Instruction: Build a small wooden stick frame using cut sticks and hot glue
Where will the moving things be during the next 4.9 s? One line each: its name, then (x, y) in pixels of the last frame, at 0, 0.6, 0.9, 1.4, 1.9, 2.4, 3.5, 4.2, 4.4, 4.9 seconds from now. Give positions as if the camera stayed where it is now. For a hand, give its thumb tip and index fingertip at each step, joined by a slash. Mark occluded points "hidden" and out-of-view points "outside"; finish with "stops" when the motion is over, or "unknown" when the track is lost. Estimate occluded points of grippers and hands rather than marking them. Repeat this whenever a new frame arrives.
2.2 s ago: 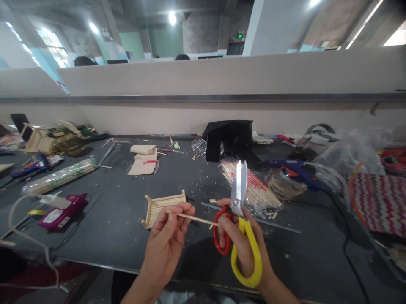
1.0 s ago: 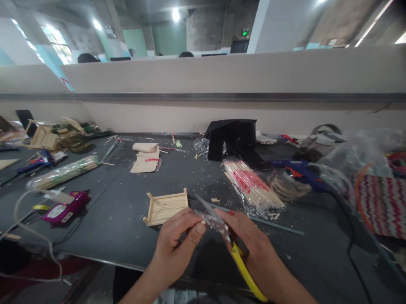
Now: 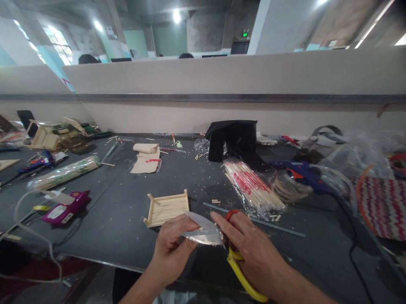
scissors with red and yellow handles: (230, 242) (235, 232) (231, 237) (233, 226) (229, 214) (236, 216) (235, 239) stops
thin wooden stick: hidden (195, 221) hidden hidden hidden (211, 239) (183, 239) (173, 231) (175, 230) (176, 228)
blue hot glue gun: (306, 173) (306, 173) (306, 173) (306, 173) (306, 173) (306, 173) (300, 212) (252, 230) stops
left hand: (203, 236)/(206, 235) (193, 223)/(201, 226) (200, 224)/(202, 233) (201, 216)/(201, 227) (202, 208)/(201, 219) (198, 241)/(214, 231) (186, 235)/(192, 234) (174, 231)/(183, 224) (175, 229)/(186, 224) (176, 228)/(185, 223)
right hand: (237, 248)/(211, 214) (235, 233)/(219, 207) (235, 237)/(211, 211) (241, 229)/(215, 205) (238, 223)/(217, 202) (243, 225)/(234, 208) (292, 212)/(285, 207) (242, 243)/(239, 248) (241, 243)/(239, 246) (243, 243)/(240, 241)

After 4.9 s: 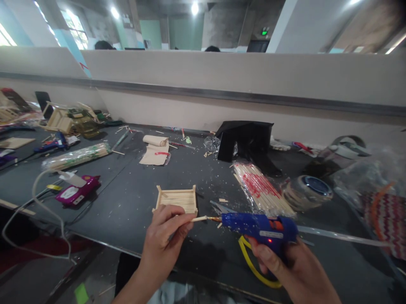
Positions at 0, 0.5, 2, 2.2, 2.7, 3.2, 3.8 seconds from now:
thin wooden stick: (188, 221) (188, 221) (210, 219) (216, 218) (204, 197) stops
blue hot glue gun: (264, 231) (264, 231) (291, 208) (282, 213) (290, 233) (290, 232) (286, 230)
left hand: (187, 222)/(197, 217) (190, 221)/(199, 218) (206, 209)/(209, 207) (211, 211)/(214, 206) (196, 196)/(196, 190) stops
right hand: (255, 244)/(249, 241) (256, 244)/(249, 248) (276, 223)/(266, 219) (271, 225)/(263, 225) (279, 245)/(270, 242) (283, 243)/(274, 239) (274, 241)/(270, 242)

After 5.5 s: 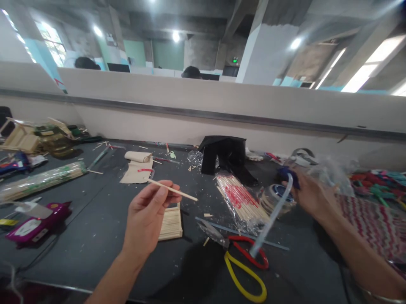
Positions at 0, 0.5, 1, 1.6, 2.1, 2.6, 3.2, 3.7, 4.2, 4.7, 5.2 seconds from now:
thin wooden stick: (173, 190) (188, 155) (200, 166) (186, 209) (165, 224) (162, 218) (156, 200) (156, 202) (156, 203) stops
blue hot glue gun: (287, 176) (277, 185) (281, 185) (286, 184) stops
small wooden stick frame: (165, 223) (165, 223) (165, 223) (165, 223) (159, 228) (163, 223) (161, 209) stops
left hand: (167, 189)/(170, 185) (190, 153)/(192, 150) (207, 161)/(206, 164) (192, 215)/(190, 220) (133, 242)/(138, 229) (143, 232)/(143, 231) (140, 208)/(144, 210) (140, 209)/(144, 209) stops

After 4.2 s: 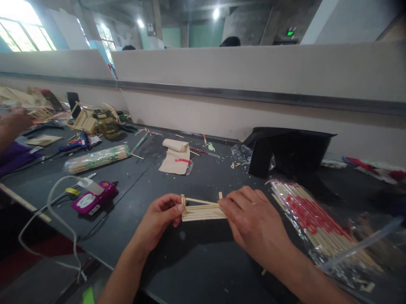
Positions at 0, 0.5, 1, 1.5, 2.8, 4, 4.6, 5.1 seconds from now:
thin wooden stick: (202, 202) (202, 204) (202, 205) (202, 208) (208, 244) (207, 241) hidden hidden
small wooden stick frame: (204, 209) (203, 210) (203, 210) (204, 213) (206, 229) (206, 228) (205, 229) (206, 226)
left hand: (186, 206)/(185, 204) (185, 206)/(185, 204) (185, 207)/(185, 205) (187, 210)/(187, 208) (189, 253)/(186, 241) (187, 251)/(184, 240) (190, 251)/(193, 232) (207, 244)/(209, 245)
right hand: (228, 213)/(222, 209) (228, 213)/(222, 210) (232, 214)/(221, 210) (234, 215)/(221, 210) (227, 250)/(226, 248) (224, 250)/(224, 248) (225, 251)/(224, 249) (227, 248)/(224, 241)

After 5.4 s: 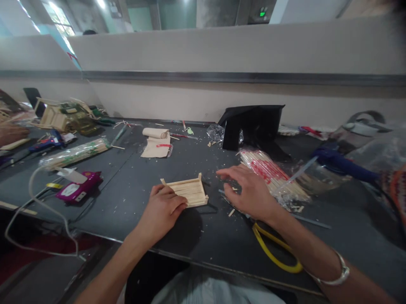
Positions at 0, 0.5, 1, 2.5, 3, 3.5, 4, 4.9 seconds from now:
right hand: (225, 184)/(215, 176) (209, 203)/(202, 197) (204, 205)/(201, 202) stops

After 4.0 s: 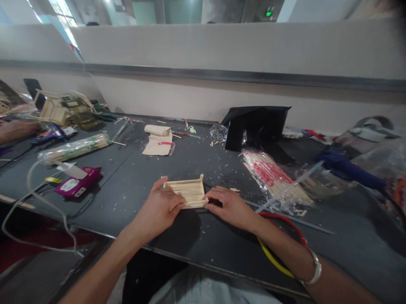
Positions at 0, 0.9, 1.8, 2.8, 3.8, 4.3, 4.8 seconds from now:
small wooden stick frame: (185, 193) (185, 192) (195, 185) (202, 189) stops
left hand: (181, 202)/(184, 208) (182, 202)/(183, 207) (178, 193)/(177, 184) (189, 189)/(189, 189) (192, 188)/(191, 192) (186, 186)/(186, 180) (185, 185)/(186, 186)
right hand: (205, 205)/(204, 206) (205, 205)/(204, 206) (216, 186)/(214, 188) (222, 178)/(217, 182) (223, 177)/(220, 181) (223, 179)/(218, 178) (222, 177)/(221, 182)

